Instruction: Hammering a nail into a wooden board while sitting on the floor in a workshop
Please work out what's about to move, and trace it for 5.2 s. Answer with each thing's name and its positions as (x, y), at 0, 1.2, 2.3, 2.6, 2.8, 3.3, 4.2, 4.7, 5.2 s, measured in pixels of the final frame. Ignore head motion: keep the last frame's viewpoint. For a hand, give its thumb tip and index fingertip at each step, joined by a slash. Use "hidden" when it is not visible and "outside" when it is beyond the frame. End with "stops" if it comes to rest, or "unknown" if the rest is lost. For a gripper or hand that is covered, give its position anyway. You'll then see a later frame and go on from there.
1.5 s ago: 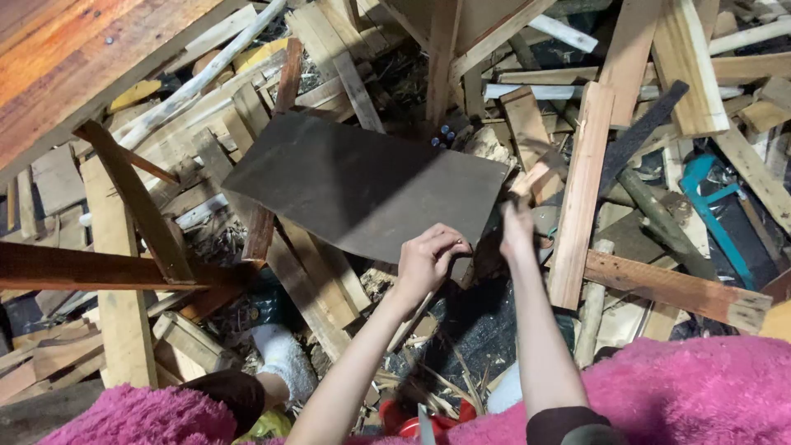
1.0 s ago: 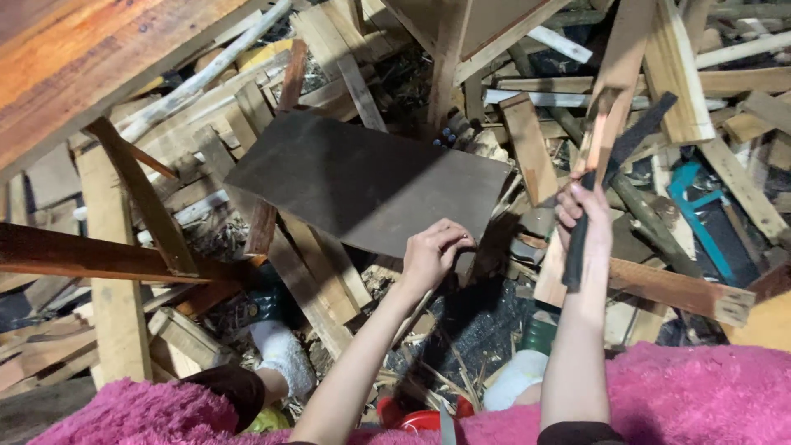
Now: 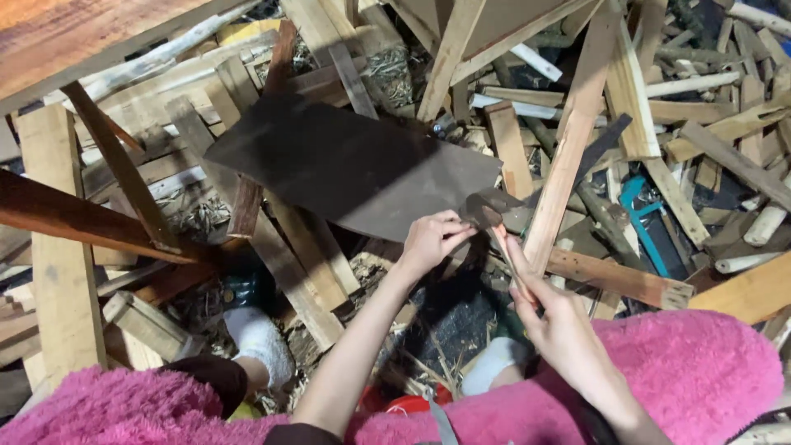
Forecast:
claw hammer with black grip: (529, 290) (550, 306) (542, 290) (545, 291) (562, 297) (549, 303) (542, 297) (551, 295) (561, 292)
right hand: (516, 302)/(509, 247) (528, 248)/(515, 236) (504, 260)/(501, 232) (510, 262)/(508, 233) (522, 252)/(533, 207) (510, 267)/(515, 228) (505, 266)/(493, 232) (516, 260)/(510, 238) (509, 255)/(505, 223)

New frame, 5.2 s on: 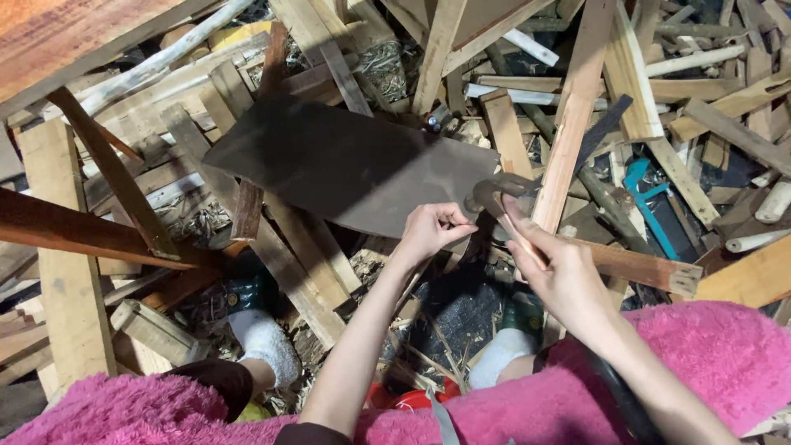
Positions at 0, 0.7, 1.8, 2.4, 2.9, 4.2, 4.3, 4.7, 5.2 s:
claw hammer with black grip: (559, 284) (552, 293) (568, 300) (556, 291) (555, 282) (569, 288) (571, 282) (577, 276) (557, 287)
left hand: (468, 234)/(466, 226) (466, 236)/(465, 229) (461, 233)/(464, 217) (400, 213)/(415, 210) (420, 202)/(401, 215) (414, 216)/(414, 219) (412, 216)/(411, 216) (413, 215)/(412, 217) (414, 214)/(409, 211)
right hand: (504, 249)/(499, 216) (508, 259)/(496, 223) (525, 256)/(522, 222) (521, 263)/(520, 233) (500, 242)/(482, 202) (504, 235)/(494, 219) (513, 234)/(505, 197) (530, 226)/(531, 190) (517, 246)/(509, 220)

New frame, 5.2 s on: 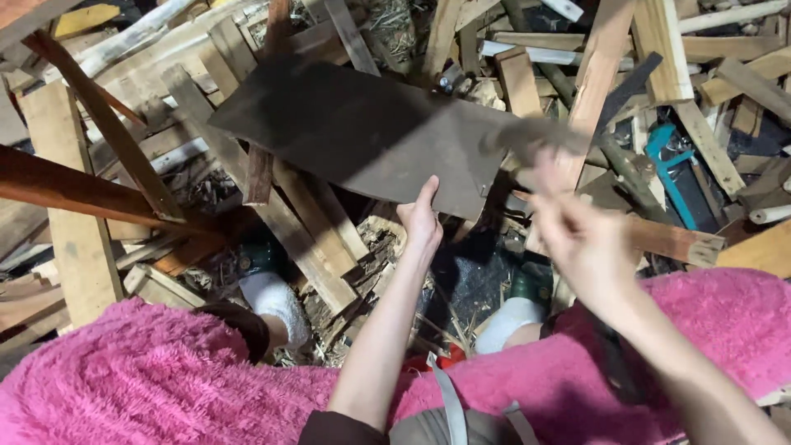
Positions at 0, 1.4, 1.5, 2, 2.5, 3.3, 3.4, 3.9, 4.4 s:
claw hammer with black grip: (578, 253) (577, 277) (577, 273) (580, 266) (591, 238) (601, 254) (587, 270) (507, 248) (490, 250)
right hand: (537, 211)/(530, 184) (522, 221)/(532, 241) (517, 219)/(531, 238) (527, 202)/(534, 233) (550, 163)/(554, 212) (567, 182)/(569, 225) (550, 199)/(554, 238) (483, 219)/(509, 212) (465, 223)/(491, 211)

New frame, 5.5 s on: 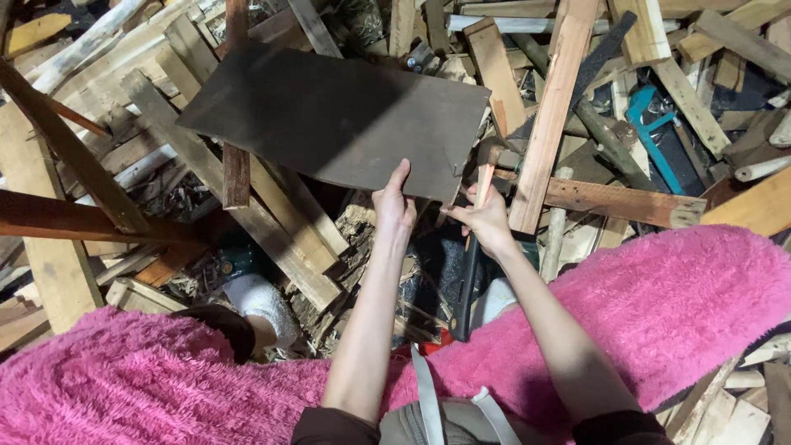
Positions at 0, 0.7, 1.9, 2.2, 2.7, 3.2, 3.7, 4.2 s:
claw hammer with black grip: (475, 232) (474, 233) (545, 246) (536, 256) (545, 243) (566, 252) (568, 239) (588, 204)
left hand: (407, 157)/(399, 170) (406, 160)/(400, 168) (405, 162)/(392, 173) (404, 161)/(392, 172) (401, 173)/(400, 173) (401, 175)/(399, 174) (403, 168)/(386, 183) (402, 171)/(388, 183)
right hand: (446, 208)/(471, 191) (445, 208)/(471, 192) (499, 201)/(500, 183) (482, 212)/(485, 202) (489, 195)/(481, 167) (500, 181)/(488, 157) (518, 173)/(514, 127) (536, 122)/(535, 68)

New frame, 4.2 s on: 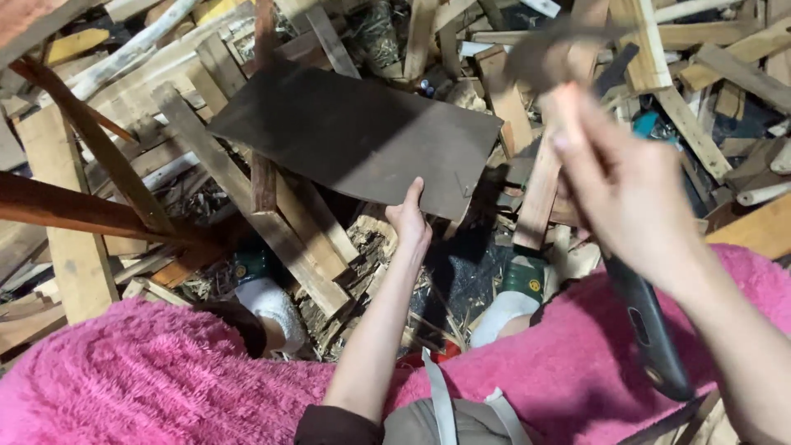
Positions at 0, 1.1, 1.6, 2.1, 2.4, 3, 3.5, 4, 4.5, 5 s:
claw hammer with black grip: (606, 210) (487, 246) (478, 246) (484, 242) (484, 239) (517, 243) (494, 240) stops
left hand: (418, 176)/(403, 188) (423, 167)/(412, 181) (424, 169)/(417, 179) (423, 169)/(406, 185) (424, 166)/(410, 183) (428, 174)/(432, 178) (430, 176)/(432, 177) (433, 178)/(430, 183) (439, 176)/(431, 171) (439, 176)/(432, 172)
right hand: (558, 131)/(559, 82) (473, 208)/(486, 204) (468, 209)/(478, 207) (477, 202)/(483, 203) (473, 201)/(483, 198) (507, 212)/(517, 192) (444, 218)/(466, 196) (454, 213)/(466, 186) (452, 213)/(463, 191) (447, 215)/(460, 194)

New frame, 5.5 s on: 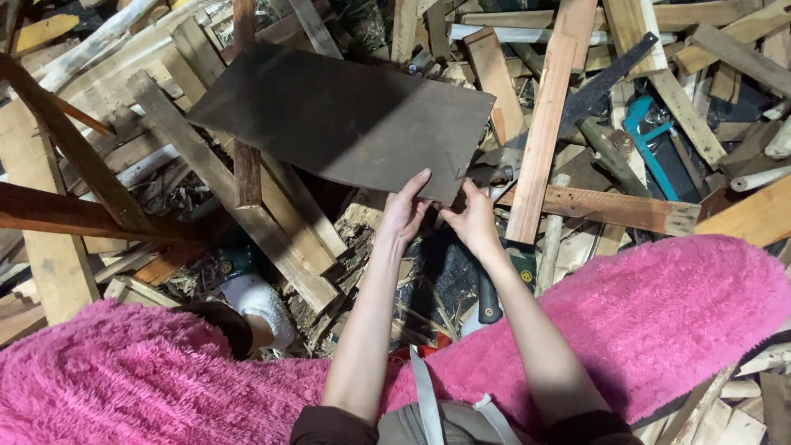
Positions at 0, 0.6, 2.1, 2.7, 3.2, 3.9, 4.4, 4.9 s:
claw hammer with black grip: (486, 236) (486, 236) (486, 236) (486, 236) (486, 236) (466, 245) (525, 228) (559, 243)
left hand: (428, 173)/(423, 170) (436, 169)/(425, 167) (438, 170)/(429, 170) (445, 171)/(434, 181) (436, 173)/(433, 183) (412, 161)/(421, 177) (438, 171)/(449, 196) (445, 186)/(463, 188)
right hand: (439, 208)/(451, 184) (439, 212)/(448, 185) (440, 213)/(452, 179) (441, 212)/(454, 182) (502, 207)/(505, 195) (466, 235)/(465, 239) (517, 202)/(527, 189) (549, 213)/(533, 189)

